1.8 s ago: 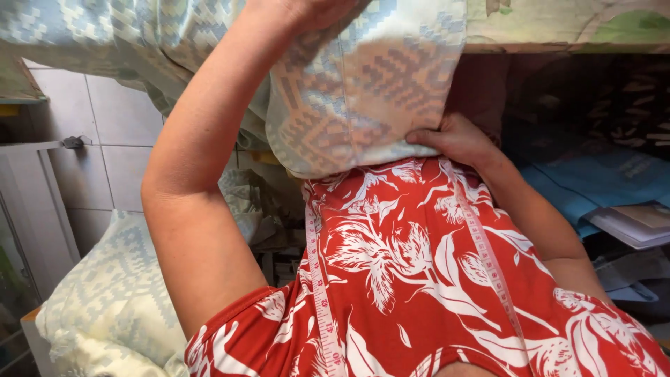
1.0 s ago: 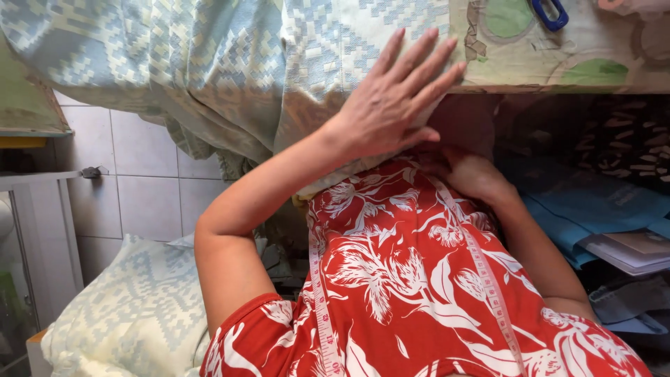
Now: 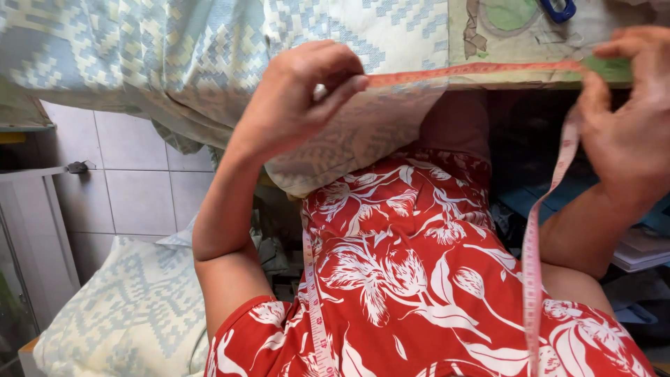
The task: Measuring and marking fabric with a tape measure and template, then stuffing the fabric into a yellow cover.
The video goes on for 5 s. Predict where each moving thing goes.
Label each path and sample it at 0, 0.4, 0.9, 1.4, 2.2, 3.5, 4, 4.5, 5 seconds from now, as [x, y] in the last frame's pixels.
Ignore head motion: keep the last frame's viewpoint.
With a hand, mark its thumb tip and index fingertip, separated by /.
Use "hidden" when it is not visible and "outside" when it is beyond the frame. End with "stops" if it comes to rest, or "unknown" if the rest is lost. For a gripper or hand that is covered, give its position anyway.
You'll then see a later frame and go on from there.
pink tape measure: [476, 69] [443, 45] [449, 40] [453, 44] [454, 62] [481, 64] [485, 61] [487, 58] [464, 189]
red tailor's chalk: hidden hidden hidden hidden hidden hidden hidden outside [421, 39]
left hand: [370, 84]/[358, 89] [416, 38]/[401, 46] [380, 36]/[391, 21] [406, 18]/[412, 1] [415, 69]/[431, 39] [451, 84]/[442, 43] [424, 81]/[438, 46] [424, 79]/[438, 44] [423, 74]/[429, 47]
right hand: [590, 70]/[591, 56] [465, 45]/[465, 44] [500, 35]/[493, 32] [487, 22]/[482, 19] [501, 25]/[485, 33] outside outside outside [427, 28]/[425, 27]

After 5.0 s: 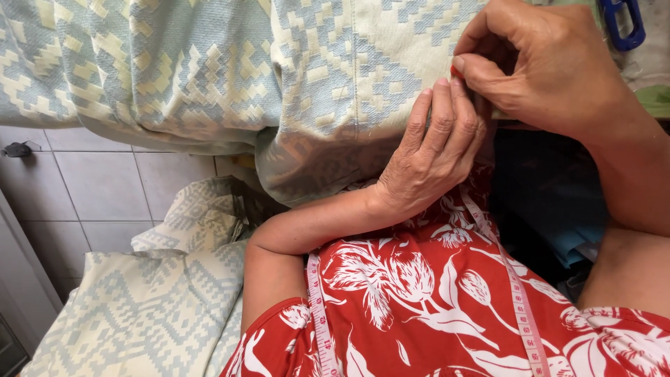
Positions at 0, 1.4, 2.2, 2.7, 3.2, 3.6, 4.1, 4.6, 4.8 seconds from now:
pink tape measure: [476, 215] [479, 237] stops
red tailor's chalk: [457, 71] hidden outside stops
left hand: [467, 130]/[472, 91] [466, 53]/outside [460, 48]/outside [460, 44]/outside [453, 34]/outside [447, 25]/outside [440, 7]/outside [437, 14]/outside [431, 15]/outside
right hand: [465, 57]/[463, 57] outside outside [556, 8]/outside outside outside [493, 32]/outside [487, 49]/outside [483, 48]/outside

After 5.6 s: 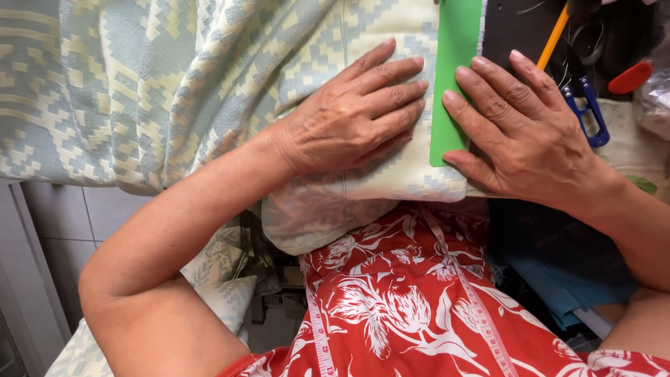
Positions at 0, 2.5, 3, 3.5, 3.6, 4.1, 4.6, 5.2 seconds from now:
pale blue and cream patterned fabric: [288, 79] [330, 123] [306, 166] [276, 107] [277, 109] [284, 117] stops
green template strip: [453, 71] hidden hidden [449, 70] [453, 82] [456, 89] stops
left hand: [416, 131]/[419, 107] [454, 97]/[426, 12] [417, 114]/[427, 39] [431, 125]/[429, 58] [425, 116]/[429, 71] [431, 157]/[432, 119] [422, 133]/[420, 120] [418, 132]/[421, 117]

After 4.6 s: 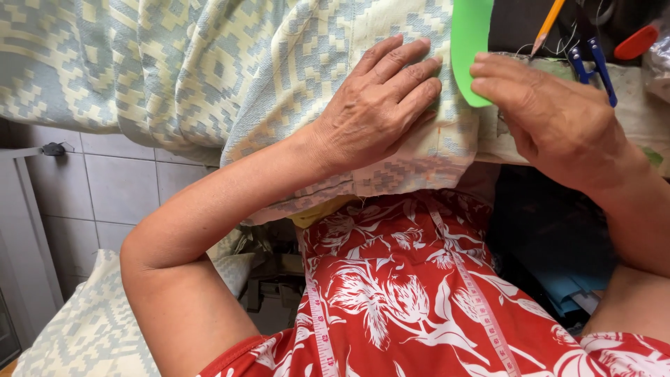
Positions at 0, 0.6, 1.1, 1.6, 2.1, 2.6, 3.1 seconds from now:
green template strip: [471, 42] [471, 47] [462, 60] [459, 67] [460, 68] [459, 69] [469, 33]
left hand: [435, 96]/[433, 84] [431, 95]/[435, 81] [431, 93]/[436, 80] [429, 94]/[436, 80] [431, 91]/[437, 78] [433, 120]/[431, 119] [434, 115]/[440, 106]
right hand: [500, 96]/[475, 84] [505, 105]/[479, 89] [479, 112]/[461, 96] [476, 121]/[454, 100] [480, 123]/[455, 102] [459, 138]/[452, 102] [449, 123]/[455, 77]

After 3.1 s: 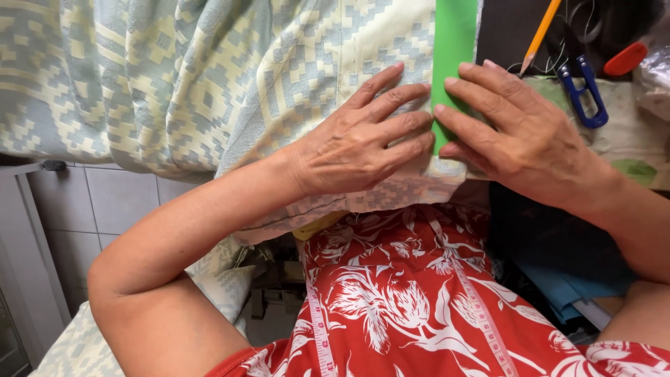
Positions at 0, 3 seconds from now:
pale blue and cream patterned fabric: [288, 89] [308, 110]
green template strip: [453, 63] [443, 5]
right hand: [438, 149]/[441, 105] [447, 31]/[449, 20]

